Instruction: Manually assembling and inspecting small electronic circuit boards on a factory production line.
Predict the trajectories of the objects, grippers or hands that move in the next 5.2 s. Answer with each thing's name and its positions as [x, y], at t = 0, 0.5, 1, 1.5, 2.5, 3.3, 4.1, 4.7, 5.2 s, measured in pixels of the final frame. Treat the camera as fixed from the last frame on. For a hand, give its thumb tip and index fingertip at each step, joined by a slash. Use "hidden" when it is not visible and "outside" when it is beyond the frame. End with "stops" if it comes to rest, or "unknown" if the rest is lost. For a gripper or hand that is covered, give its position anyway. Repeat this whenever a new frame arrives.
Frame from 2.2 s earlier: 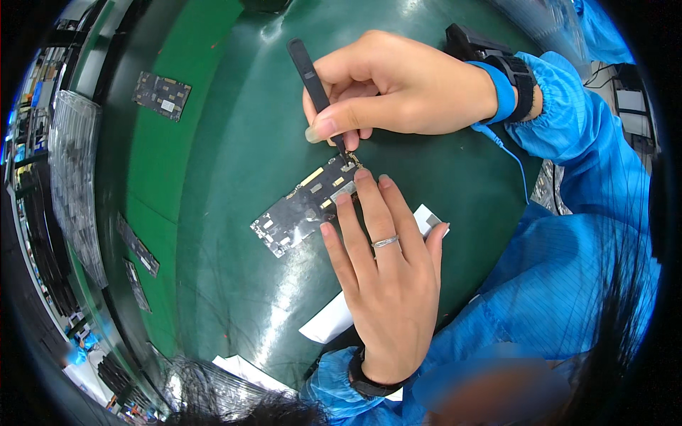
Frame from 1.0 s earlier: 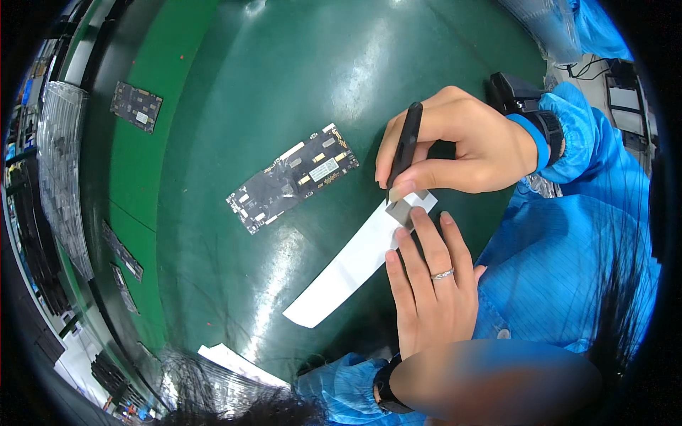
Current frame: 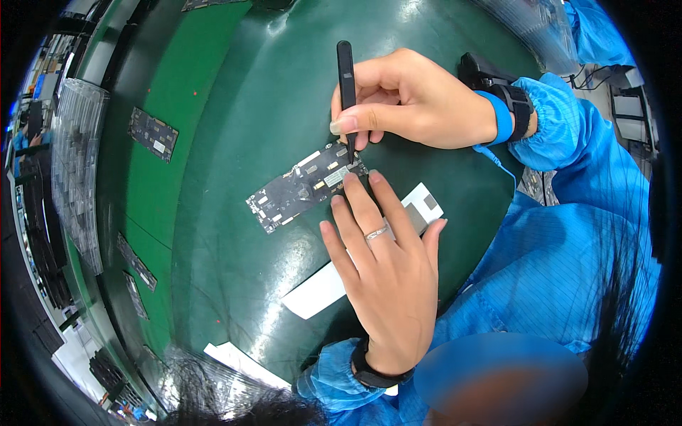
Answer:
black tweezers: [347, 98] [342, 98] [342, 98] [364, 64] [375, 67] [361, 86] [350, 88] [342, 105] [351, 91]
black circuit board: [306, 186] [305, 186] [304, 186] [316, 166] hidden hidden hidden hidden hidden
black circuit board: [152, 133] [152, 133] [152, 133] [152, 133] [152, 133] [152, 133] [195, 208] [249, 205] [252, 211]
white backing strip with gray stickers: [364, 256] [364, 256] [364, 256] [364, 256] [364, 256] [364, 256] [364, 256] [364, 256] [320, 236]
right hand: [339, 129]/[337, 129] [337, 126]/[335, 126] [336, 130]/[337, 127] [362, 48]/[349, 59] [370, 62]/[362, 71] [350, 91]/[340, 96] [343, 106]/[340, 110] [342, 133]/[336, 129] [345, 121]/[333, 119]

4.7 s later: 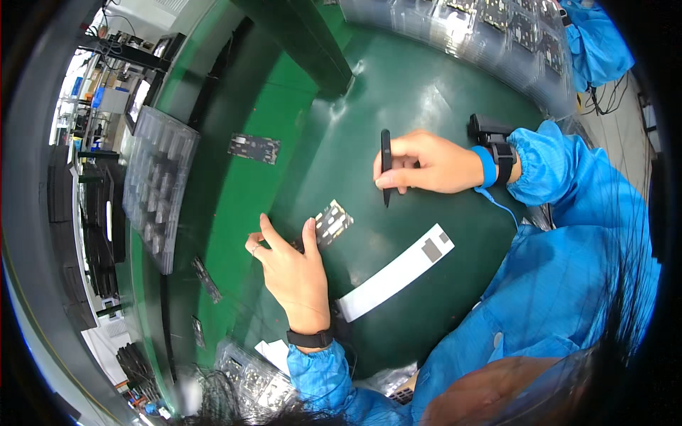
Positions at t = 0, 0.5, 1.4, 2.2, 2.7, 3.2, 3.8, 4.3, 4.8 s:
black tweezers: [386, 166] [390, 158] [374, 175] [348, 190] [390, 190] [368, 162] stops
black circuit board: [322, 228] [325, 231] [325, 231] [370, 238] [343, 234] [343, 234] [344, 229] stops
white backing strip with gray stickers: [396, 275] [368, 255] [380, 256] [406, 265] [385, 267] [388, 263] stops
left hand: [307, 223]/[259, 221] [449, 264]/[406, 226] [462, 252]/[413, 228] [463, 246]/[400, 232] [459, 263]/[402, 236] [467, 268]/[415, 240] [449, 250]/[393, 223] [450, 247]/[392, 221] [449, 244]/[391, 217]
right hand: [385, 185]/[382, 182] [387, 177]/[380, 175] [370, 198]/[367, 196] [352, 216]/[358, 207] [388, 216]/[388, 207] [365, 194]/[369, 193] [356, 185]/[364, 184] [359, 184]/[370, 182] [364, 184]/[368, 180]

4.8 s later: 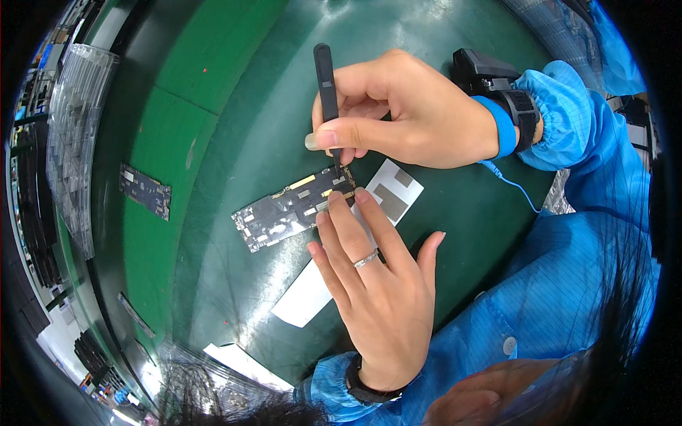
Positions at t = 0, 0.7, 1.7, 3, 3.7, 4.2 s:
black tweezers: [329, 106] [385, 127] [377, 128] [348, 99] [345, 99] [369, 51]
black circuit board: [294, 208] [290, 198] [290, 198] [299, 192] [299, 191] [238, 193]
white backing strip with gray stickers: [347, 245] [341, 243] [353, 245] [390, 262] stops
left hand: [433, 232]/[360, 194] [466, 260]/[400, 217] [459, 253]/[415, 208] [409, 238]/[350, 197] [411, 234]/[350, 192] [383, 206]/[296, 167]
right hand: [325, 145]/[330, 140] [384, 162]/[374, 153] [375, 161]/[373, 160] [336, 131]/[337, 132] [333, 131]/[334, 132] [351, 74]/[337, 80]

